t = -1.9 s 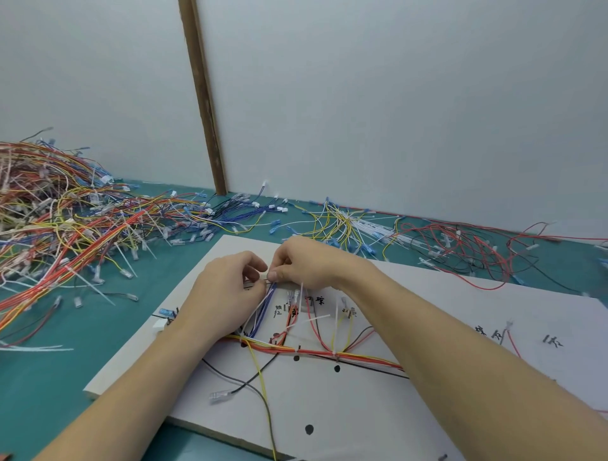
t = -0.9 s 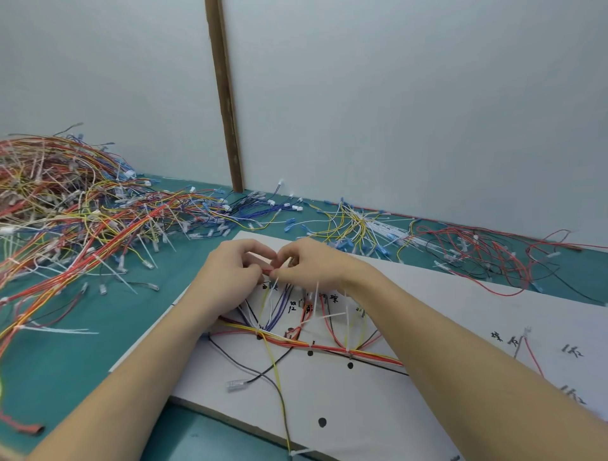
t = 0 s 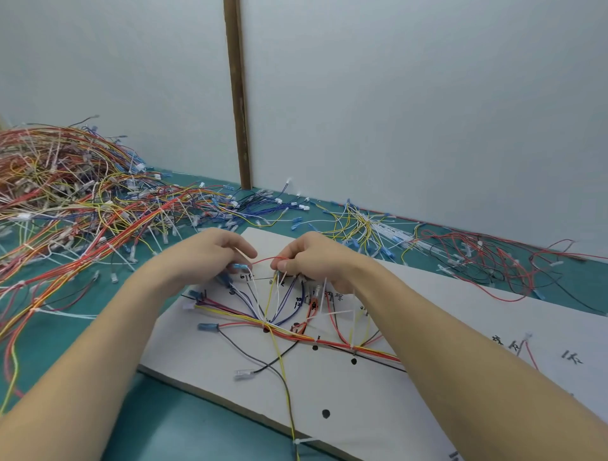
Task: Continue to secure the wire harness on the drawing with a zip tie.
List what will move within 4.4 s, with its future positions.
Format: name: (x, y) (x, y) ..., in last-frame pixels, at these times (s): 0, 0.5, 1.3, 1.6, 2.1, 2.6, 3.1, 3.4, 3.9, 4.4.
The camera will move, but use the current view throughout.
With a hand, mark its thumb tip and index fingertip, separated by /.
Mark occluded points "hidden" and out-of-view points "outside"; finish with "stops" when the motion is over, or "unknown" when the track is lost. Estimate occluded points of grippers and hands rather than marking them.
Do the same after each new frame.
multicolored wire harness: (351, 349) (354, 349) (380, 341) (385, 357) (383, 357) (379, 355) (394, 358) (361, 349) (369, 350) (386, 355)
left hand: (222, 253)/(254, 258) (211, 275)/(232, 277) (220, 284)/(231, 281) (221, 282)/(234, 281) (221, 284)/(232, 280) (233, 278)/(237, 277) (231, 264)/(240, 255) (219, 249)/(225, 250) (225, 253)/(218, 274) (223, 226)/(219, 249)
right hand: (273, 262)/(272, 268) (277, 269)/(269, 270) (240, 281)/(244, 276) (240, 283)/(240, 275) (242, 280)/(244, 282) (238, 274)/(241, 282) (237, 268)/(236, 265) (206, 306)/(225, 307) (212, 289)/(219, 285) (213, 293)/(214, 299)

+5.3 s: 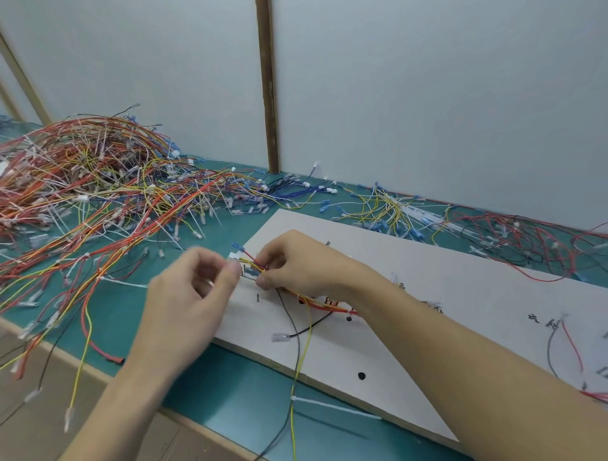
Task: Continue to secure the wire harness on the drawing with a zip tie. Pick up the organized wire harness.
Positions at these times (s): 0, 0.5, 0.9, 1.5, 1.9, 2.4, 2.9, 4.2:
multicolored wire harness: (347, 311) (383, 319) (330, 305) (328, 252) (331, 257) (425, 234) (497, 138) (600, 45)
left hand: (240, 266)/(234, 274) (291, 326)/(284, 328) (300, 294)/(299, 296) (283, 245)/(300, 268) (297, 208)/(309, 218) (414, 97)/(421, 116) outside outside
right hand: (259, 278)/(258, 276) (303, 246)/(287, 241) (336, 301)/(331, 298) (336, 250)/(327, 246) (356, 279)/(338, 259) (493, 294)/(505, 251) (497, 306)/(477, 309) (526, 171)/(502, 173)

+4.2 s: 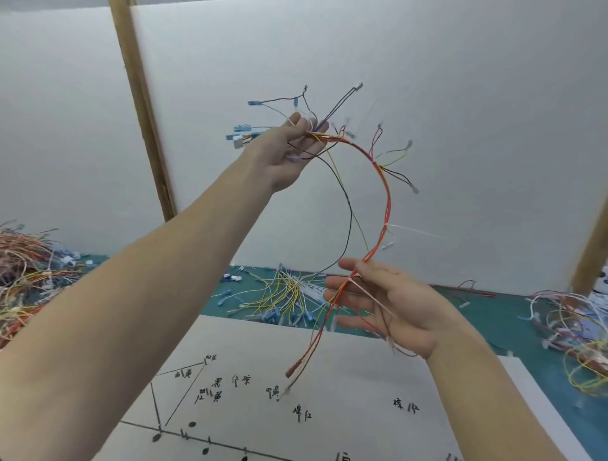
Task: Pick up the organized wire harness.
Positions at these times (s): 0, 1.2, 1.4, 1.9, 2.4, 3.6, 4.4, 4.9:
multicolored wire harness: (377, 168) (378, 203) (372, 212) (381, 214) (379, 210) (373, 190) (343, 214) (295, 251)
left hand: (311, 130)/(309, 122) (308, 159)/(312, 160) (317, 175)/(310, 171) (307, 173)/(315, 171) (290, 167)/(303, 168) (273, 172)/(292, 169) (272, 180)/(274, 180) (349, 164)/(332, 162)
right hand: (355, 265)/(337, 268) (351, 297)/(342, 308) (350, 308)/(344, 328) (358, 310)/(355, 323) (366, 291)/(359, 303) (373, 275)/(360, 287) (349, 296)/(342, 313) (323, 348)/(306, 358)

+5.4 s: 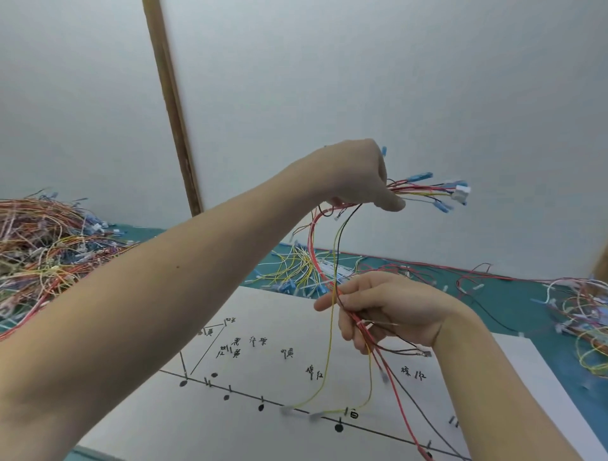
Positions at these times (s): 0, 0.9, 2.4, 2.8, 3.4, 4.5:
multicolored wire harness: (313, 228) (360, 204) (377, 226) (388, 212) (383, 194) (336, 195)
left hand: (404, 198)/(365, 195) (284, 213)/(290, 215) (341, 247)/(332, 219) (351, 240)/(352, 212) (354, 259)/(359, 220) (231, 134)/(257, 145)
right hand: (338, 301)/(320, 309) (369, 243)/(353, 231) (382, 233)/(386, 221) (384, 235)/(379, 226) (383, 236)/(372, 226) (350, 291)/(327, 276)

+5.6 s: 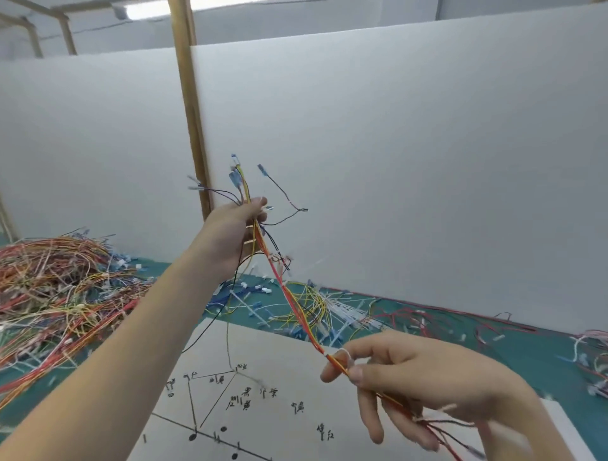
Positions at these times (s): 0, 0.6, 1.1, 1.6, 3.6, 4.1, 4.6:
multicolored wire harness: (288, 295) (365, 243) (362, 254) (358, 233) hidden hidden hidden
left hand: (262, 201)/(267, 206) (285, 219)/(290, 217) (294, 228)/(299, 225) (275, 223)/(283, 221) unknown
right hand: (345, 362)/(325, 374) (409, 275)/(395, 275) unknown

